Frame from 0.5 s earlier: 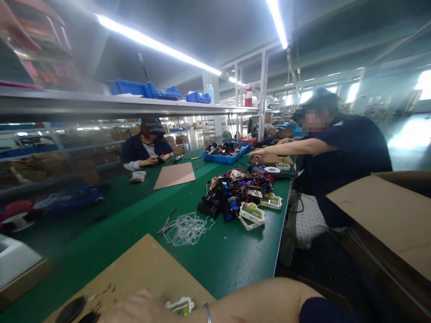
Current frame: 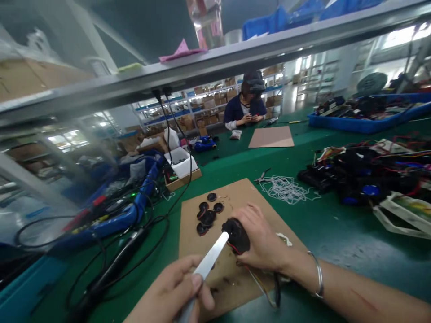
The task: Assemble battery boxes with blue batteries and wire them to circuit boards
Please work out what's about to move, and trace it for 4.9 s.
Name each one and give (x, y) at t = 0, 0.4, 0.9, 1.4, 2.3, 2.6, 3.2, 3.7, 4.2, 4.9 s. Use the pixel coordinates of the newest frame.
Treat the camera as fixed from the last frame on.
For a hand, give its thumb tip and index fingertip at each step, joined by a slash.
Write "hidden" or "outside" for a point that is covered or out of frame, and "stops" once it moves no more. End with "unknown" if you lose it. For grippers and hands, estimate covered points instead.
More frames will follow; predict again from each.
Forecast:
silver open-end wrench: hidden (203, 270) (219, 236) (226, 236) (184, 258) (171, 264) stops
black battery box with blue battery: (236, 236) (238, 236) (238, 234) (240, 231) (242, 220) (232, 236) (220, 236) (229, 232) (235, 225) (235, 225)
circuit board in white housing: (284, 242) (284, 242) (284, 242) (284, 242) (269, 259) (270, 260) (267, 256) (268, 254) (266, 265) (266, 265)
right hand: (239, 247)/(229, 224) (238, 243)/(227, 226) (244, 243)/(236, 231) (246, 239)/(232, 221) (244, 216)/(235, 209) (239, 220)/(230, 207) (235, 230)/(238, 239) (264, 244)/(251, 229) (279, 210)/(274, 207) (278, 177)/(278, 178)

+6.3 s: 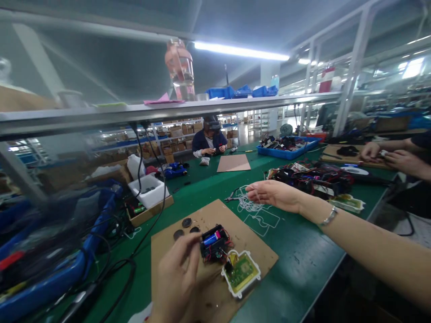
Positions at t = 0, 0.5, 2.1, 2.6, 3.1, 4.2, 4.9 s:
circuit board in white housing: (241, 273) (241, 273) (230, 272) (236, 260) (240, 290) (244, 317) (244, 317)
thin white gasket loop: (248, 197) (268, 235) (251, 258) (251, 268) (250, 279) (222, 299) (209, 247)
left hand: (200, 245)/(203, 238) (270, 252)/(260, 251) unknown
right hand: (252, 186)/(248, 192) (272, 262)/(261, 234) (258, 244)/(245, 250) unknown

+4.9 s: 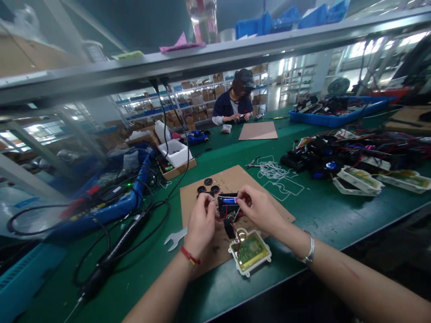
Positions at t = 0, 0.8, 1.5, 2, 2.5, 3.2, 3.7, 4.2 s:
thin white gasket loop: (228, 200) (233, 212) (231, 204) (232, 200) (231, 202) (235, 203) stops
left hand: (214, 203)/(217, 206) (221, 211)/(223, 210) (220, 198)/(220, 198) (222, 203)/(219, 204) (218, 203)/(216, 204) (228, 193)/(230, 193) (230, 194)/(230, 196) (232, 195)/(235, 196)
right hand: (241, 203)/(240, 203) (246, 218)/(251, 217) (241, 195)/(243, 195) (243, 192)/(243, 194) (239, 193)/(242, 194) (238, 191)/(240, 193) (238, 192)/(240, 192) (242, 191)/(240, 192)

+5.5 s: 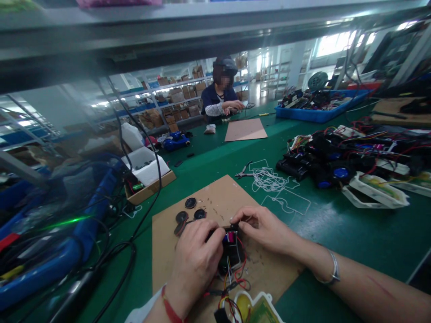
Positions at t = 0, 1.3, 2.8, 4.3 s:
thin white gasket loop: (234, 249) (224, 248) (232, 252) (221, 253)
left hand: (220, 236)/(224, 237) (212, 238)/(210, 245) (215, 240)/(229, 229) (187, 275)/(203, 257)
right hand: (242, 225)/(232, 226) (234, 234)/(238, 233) (230, 227)/(238, 226) (230, 231)/(238, 230)

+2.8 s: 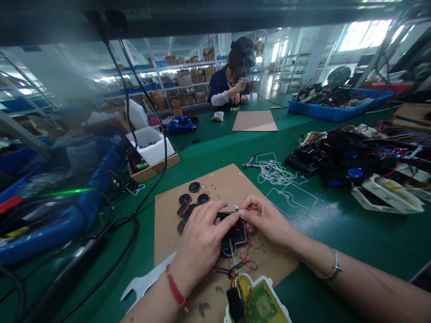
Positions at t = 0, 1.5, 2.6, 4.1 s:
thin white gasket loop: (236, 236) (225, 236) (226, 234) (225, 225)
left hand: (220, 222)/(235, 214) (189, 252)/(206, 238) (201, 267)/(221, 255) (227, 260)/(250, 234)

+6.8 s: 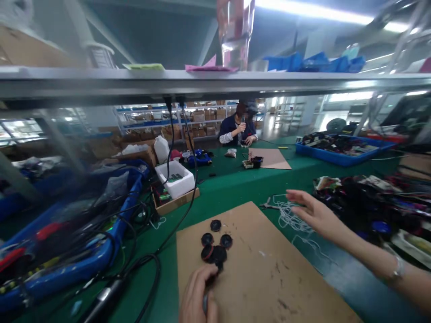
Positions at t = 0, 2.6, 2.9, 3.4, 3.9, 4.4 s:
black battery box with blue battery: hidden (342, 267) outside (269, 315) (277, 321) (271, 289)
circuit board in white housing: hidden (422, 279) outside outside stops
small round black speaker: hidden hidden hidden (207, 277) (208, 262) (238, 273)
right hand: (291, 206)/(287, 193) (369, 219)/(371, 219) (299, 306)/(300, 309) (286, 262)/(275, 252) (270, 314)/(265, 295) (270, 284)/(254, 269)

